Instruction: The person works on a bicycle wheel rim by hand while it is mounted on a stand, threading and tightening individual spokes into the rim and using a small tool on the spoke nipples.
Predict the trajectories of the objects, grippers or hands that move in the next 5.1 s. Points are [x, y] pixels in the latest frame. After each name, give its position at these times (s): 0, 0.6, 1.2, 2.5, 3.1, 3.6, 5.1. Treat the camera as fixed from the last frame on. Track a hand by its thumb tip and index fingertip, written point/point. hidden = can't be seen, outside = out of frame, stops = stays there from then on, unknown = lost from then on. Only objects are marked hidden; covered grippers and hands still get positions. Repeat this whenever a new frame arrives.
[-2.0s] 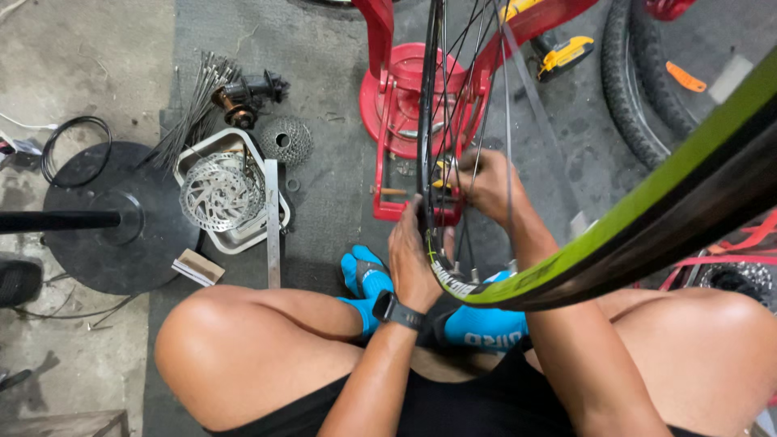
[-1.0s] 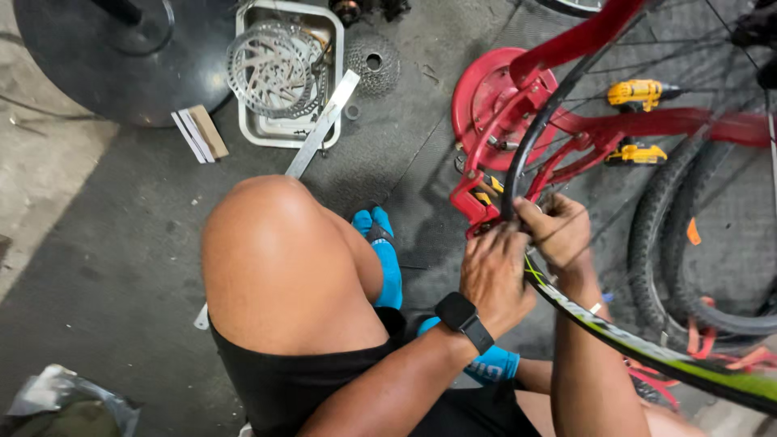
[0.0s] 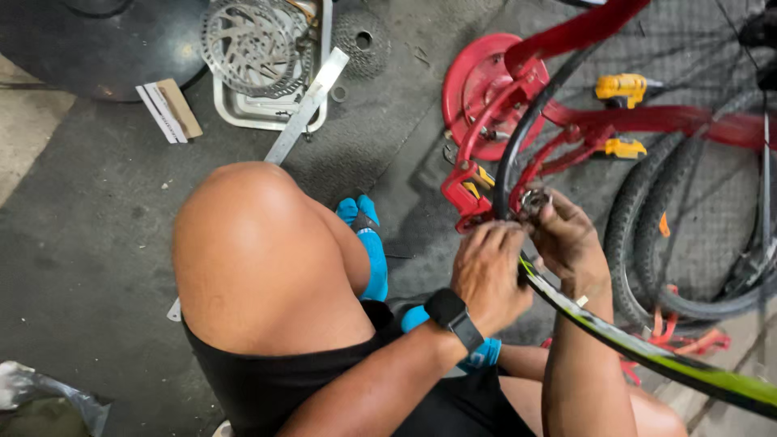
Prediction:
black and green spoked bicycle wheel: [656, 188] [680, 188] [680, 197] [686, 205] [683, 205] [680, 197] [664, 245]
small round metal spoke wrench: [534, 202] [525, 216] [518, 222] [522, 216] [530, 207] [523, 214] [506, 212]
left hand: [536, 261]/[528, 230] [522, 257]/[513, 218] [516, 268]/[516, 216] [517, 252]/[516, 221] [519, 254]/[511, 221] [523, 252]/[520, 219] [501, 260]/[494, 218]
right hand: [548, 208]/[532, 190] [532, 219]/[524, 200] [522, 211]/[522, 198] [523, 225]/[519, 201] [536, 216]/[526, 193] [534, 225]/[525, 199] [512, 228]/[496, 201]

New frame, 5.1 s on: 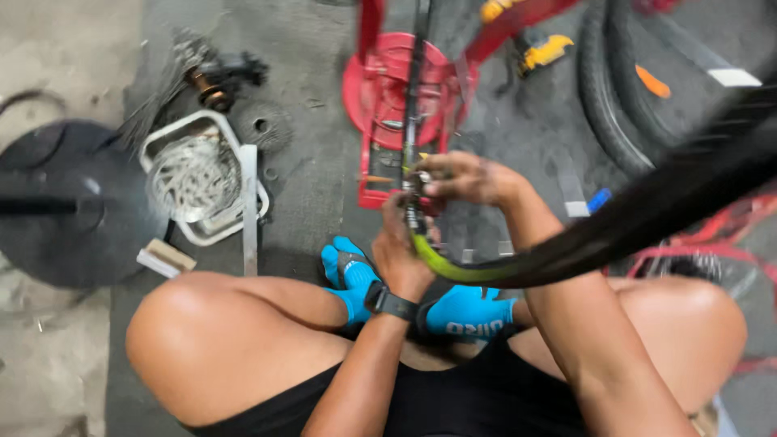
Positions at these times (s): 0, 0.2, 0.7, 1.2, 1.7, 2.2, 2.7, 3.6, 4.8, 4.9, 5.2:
black and green spoked bicycle wheel: [559, 127] [555, 141] [553, 143] [547, 143] [555, 131] [506, 96] [447, 97] [451, 96] [464, 85] [460, 81] [460, 90]
small round metal spoke wrench: [420, 182] [422, 185] [427, 185] [413, 188] [430, 177] [435, 169] [434, 159] [442, 162] [446, 153] [441, 151] [458, 147]
left hand: [431, 225]/[405, 195] [427, 221]/[396, 193] [437, 226]/[411, 194] [431, 229]/[401, 191] [438, 225]/[401, 193] [435, 214]/[408, 193] [439, 219]/[416, 191] stops
right hand: [429, 193]/[411, 177] [406, 192]/[427, 188] [429, 206]/[415, 189] [403, 182]/[411, 181] [419, 187]/[415, 179] [437, 176]/[429, 161] [443, 163]/[435, 151] [445, 167]/[435, 148] [446, 159]/[445, 143] [440, 156]/[441, 145] [438, 152]/[453, 158]

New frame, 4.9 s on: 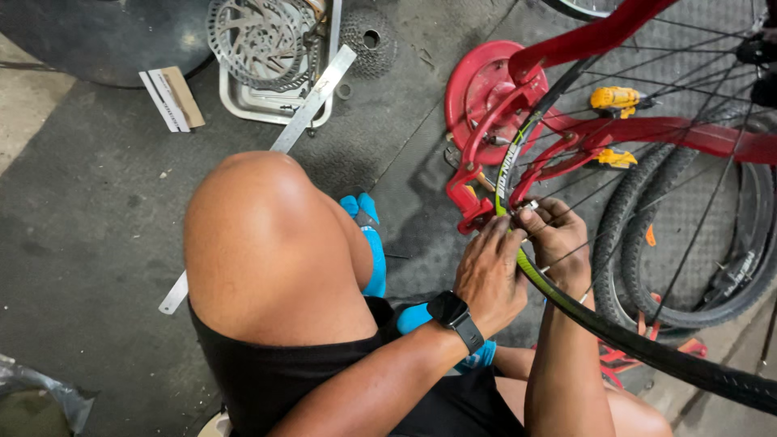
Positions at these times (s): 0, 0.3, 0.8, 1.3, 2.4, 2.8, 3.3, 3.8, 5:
black and green spoked bicycle wheel: [656, 188] [653, 195] [655, 202] [668, 205] [653, 179] [643, 178] [633, 172] stops
small round metal spoke wrench: [528, 208] [536, 213] [530, 222] [533, 220] [561, 230] [535, 241] [506, 254] [490, 252] [478, 245]
left hand: [520, 267]/[522, 229] [529, 270]/[526, 237] [532, 275]/[524, 234] [530, 274]/[522, 214] [539, 303]/[530, 240] [568, 316]/[571, 253] [574, 306]/[571, 264] [575, 303]/[568, 271] [585, 309]/[582, 275]
right hand: [529, 212]/[528, 202] [520, 205]/[520, 216] [536, 229]/[534, 205] [533, 227]/[534, 212] [574, 233]/[563, 223] [564, 245]/[553, 239] [553, 240]/[536, 244] [513, 219]/[499, 232] [485, 212]/[480, 222]

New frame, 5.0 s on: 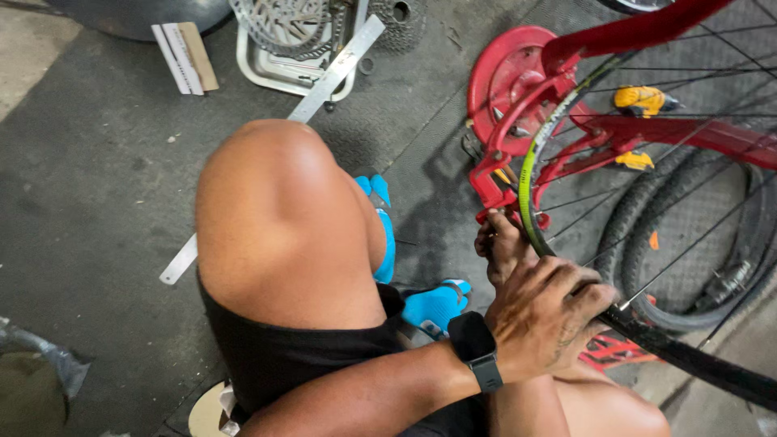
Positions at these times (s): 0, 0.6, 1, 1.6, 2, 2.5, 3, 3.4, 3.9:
left hand: [599, 325]/[602, 291] [512, 188]/[506, 187] [515, 185]/[513, 184] [512, 187]/[509, 193] [511, 186]/[510, 192] [510, 186]/[506, 195] stops

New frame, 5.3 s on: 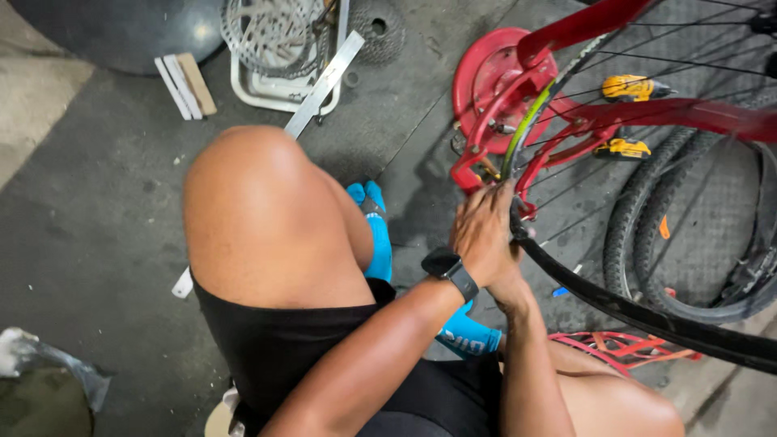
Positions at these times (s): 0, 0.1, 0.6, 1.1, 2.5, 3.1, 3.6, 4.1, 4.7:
black and green spoked bicycle wheel: [656, 164] [654, 170] [630, 212] [607, 200] [549, 157] [529, 139] [529, 162] [565, 203] [536, 184]
left hand: [522, 236]/[511, 181] [512, 234]/[513, 187] [490, 255]/[498, 216] [513, 267]/[534, 217] [500, 256]/[495, 245] [477, 249]/[474, 234] [473, 249]/[473, 231] [507, 263]/[502, 247] [488, 246]/[487, 217]
right hand: [467, 254]/[487, 227] [470, 260]/[475, 244] [492, 226]/[488, 221] [506, 231]/[503, 219] [491, 206]/[490, 193] [483, 216]/[482, 198] [488, 209]/[498, 187] [472, 212]/[464, 196] [472, 199]/[465, 186]

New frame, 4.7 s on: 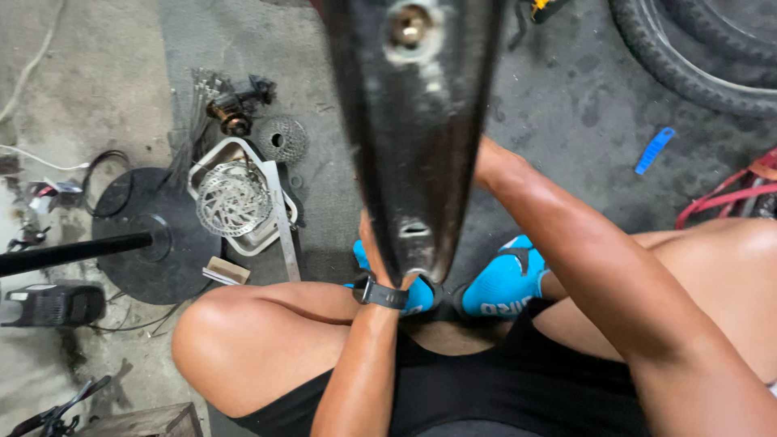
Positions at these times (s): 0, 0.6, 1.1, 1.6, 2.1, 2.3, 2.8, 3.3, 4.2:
black and green spoked bicycle wheel: [415, 127] [377, 125] [341, 126] [337, 126] [345, 129] [340, 135] [347, 129] [403, 122] [306, 130]
small round metal spoke wrench: hidden [446, 141] [419, 163] [415, 169] hidden hidden hidden hidden [432, 158]
left hand: [414, 215]/[398, 194] [417, 226]/[399, 205] [429, 203]/[408, 179] [429, 205]/[403, 182] [431, 208]/[407, 186] [431, 208]/[407, 186] [429, 207]/[405, 187] [429, 211]/[408, 191] [430, 205]/[411, 196]
right hand: [423, 167]/[414, 160] [441, 156]/[435, 137] [415, 178]/[413, 155] [410, 186]/[392, 173] [408, 182]/[396, 168] [416, 166]/[409, 160] [411, 176]/[404, 169] [426, 175]/[419, 160] [432, 176]/[424, 158]

